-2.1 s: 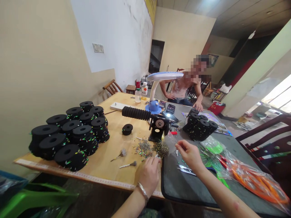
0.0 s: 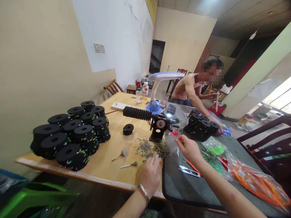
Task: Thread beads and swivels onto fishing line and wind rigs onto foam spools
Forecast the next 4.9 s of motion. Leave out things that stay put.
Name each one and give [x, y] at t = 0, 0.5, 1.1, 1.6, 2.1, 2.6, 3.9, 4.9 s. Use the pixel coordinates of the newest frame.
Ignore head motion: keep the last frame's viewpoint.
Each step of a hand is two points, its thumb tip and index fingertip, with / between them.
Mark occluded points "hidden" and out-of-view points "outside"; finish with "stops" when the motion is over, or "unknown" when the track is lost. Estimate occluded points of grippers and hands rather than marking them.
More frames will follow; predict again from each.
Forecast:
small clear plastic bag: [171, 142] [171, 142] [170, 142] [168, 141] [175, 140] [184, 159] [182, 167] [185, 159]
small clear labelled packet: hidden hidden hidden hidden hidden hidden [169, 164] [186, 171]
left hand: [157, 164]/[162, 163] [157, 164]/[162, 164] [157, 164]/[162, 163] [156, 163]/[161, 162] [155, 162]/[160, 161] [155, 160]/[161, 159] [156, 173]/[160, 173] [167, 184]/[173, 182]
right hand: [177, 141]/[177, 142] [178, 142]/[176, 143] [175, 140]/[177, 144] [175, 139]/[175, 144] [182, 142]/[182, 145] [193, 164]/[191, 166] [193, 171]/[193, 176] [194, 171]/[191, 170]

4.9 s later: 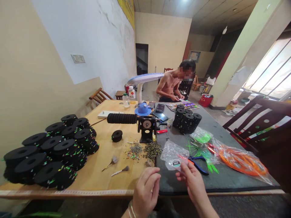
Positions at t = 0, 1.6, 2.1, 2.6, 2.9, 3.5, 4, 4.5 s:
small clear plastic bag: [174, 153] [215, 130] stops
wire bundle of line stoppers: [148, 164] [148, 164] [148, 164] [148, 164] [144, 164] [139, 161] [141, 168] [138, 170]
right hand: [180, 163]/[180, 162] [239, 147]/[236, 147] [217, 183]/[213, 179] [186, 177]/[183, 172] [181, 169]/[178, 166] stops

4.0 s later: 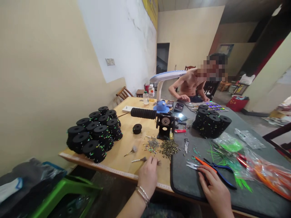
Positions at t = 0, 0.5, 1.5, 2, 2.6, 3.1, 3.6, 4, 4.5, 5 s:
wire bundle of line stoppers: [158, 163] [154, 163] [154, 163] [154, 163] [154, 163] [154, 163] [154, 163] [156, 163] [153, 160] [150, 160]
wire stopper bundle with white stem: [139, 160] [142, 159] hidden hidden [131, 157] stops
thin white wire stem: [149, 137] [149, 137] [150, 137] [151, 137] [181, 173] hidden hidden hidden hidden hidden
left hand: [153, 164]/[158, 164] [140, 161]/[144, 157] [151, 137]/[154, 136] [149, 138]/[150, 139] [185, 170]/[180, 171] [188, 194]/[186, 190] unknown
right hand: [200, 174]/[197, 169] [200, 174]/[198, 169] [201, 174]/[198, 169] [201, 174]/[198, 169] [189, 183]/[184, 178] [253, 155]/[250, 160] unknown

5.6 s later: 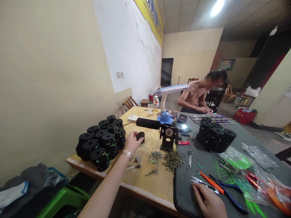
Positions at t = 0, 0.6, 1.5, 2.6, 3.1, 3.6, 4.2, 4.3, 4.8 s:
black foam spool: [140, 136] [184, 198] outside [226, 206] [222, 204] stops
left hand: [143, 138]/[139, 133] [174, 209]/[174, 195] [182, 200]/[181, 207] [151, 193]/[150, 194] [170, 208]/outside outside [171, 207]/[170, 206] [171, 204]/[171, 212] [151, 172]/[154, 163]
right hand: [195, 189]/[192, 186] [183, 195]/[181, 193] [186, 214]/[186, 216] [226, 201]/[225, 194] [188, 205]/[185, 204] [174, 198]/[174, 208] [168, 207]/outside [169, 209]/outside [176, 208]/outside

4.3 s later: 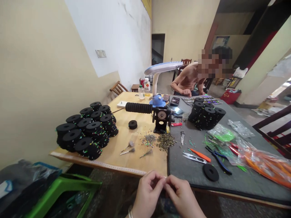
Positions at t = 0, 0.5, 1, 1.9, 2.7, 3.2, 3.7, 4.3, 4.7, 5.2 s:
wire bundle of line stoppers: [146, 154] [149, 151] [154, 165] [164, 189] [166, 189] [167, 191] [166, 189] [167, 188] [166, 192] [167, 194]
left hand: [165, 179]/[165, 185] [146, 154]/[148, 146] [158, 167]/[156, 169] [169, 188]/[163, 193] [170, 189]/[165, 192] [171, 189]/[166, 191] [171, 190]/[167, 193] [172, 190]/[169, 186] [170, 191]/[166, 195] [171, 194]/[166, 198]
right hand: [163, 183]/[164, 192] [170, 181]/[173, 189] [169, 177]/[170, 184] [167, 185]/[169, 192] [168, 184]/[170, 191] [169, 187]/[169, 192] [167, 188]/[167, 192] [169, 185]/[170, 192] [170, 187]/[170, 194] [170, 189]/[171, 196]

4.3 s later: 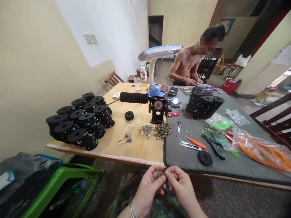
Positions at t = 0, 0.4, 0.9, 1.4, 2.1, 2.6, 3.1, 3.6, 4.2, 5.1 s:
wire bundle of line stoppers: [163, 173] [162, 177] [162, 178] [159, 179] [157, 179] [161, 181] [161, 181] [162, 181] [162, 184] [160, 185]
left hand: [167, 175]/[164, 172] [165, 176]/[162, 180] [167, 178]/[162, 182] [165, 179]/[163, 178] [166, 179]/[164, 181] [163, 177]/[161, 179] [163, 178]/[162, 180] [164, 181]/[165, 185] [167, 186]/[164, 187] [164, 185]/[162, 185]
right hand: [165, 170]/[166, 177] [165, 172]/[166, 179] [165, 174]/[166, 180] [165, 175]/[167, 181] [165, 175]/[166, 182] [164, 180]/[167, 191] [164, 177]/[167, 187] [164, 176]/[165, 182] [168, 173]/[169, 180] [167, 175]/[168, 180]

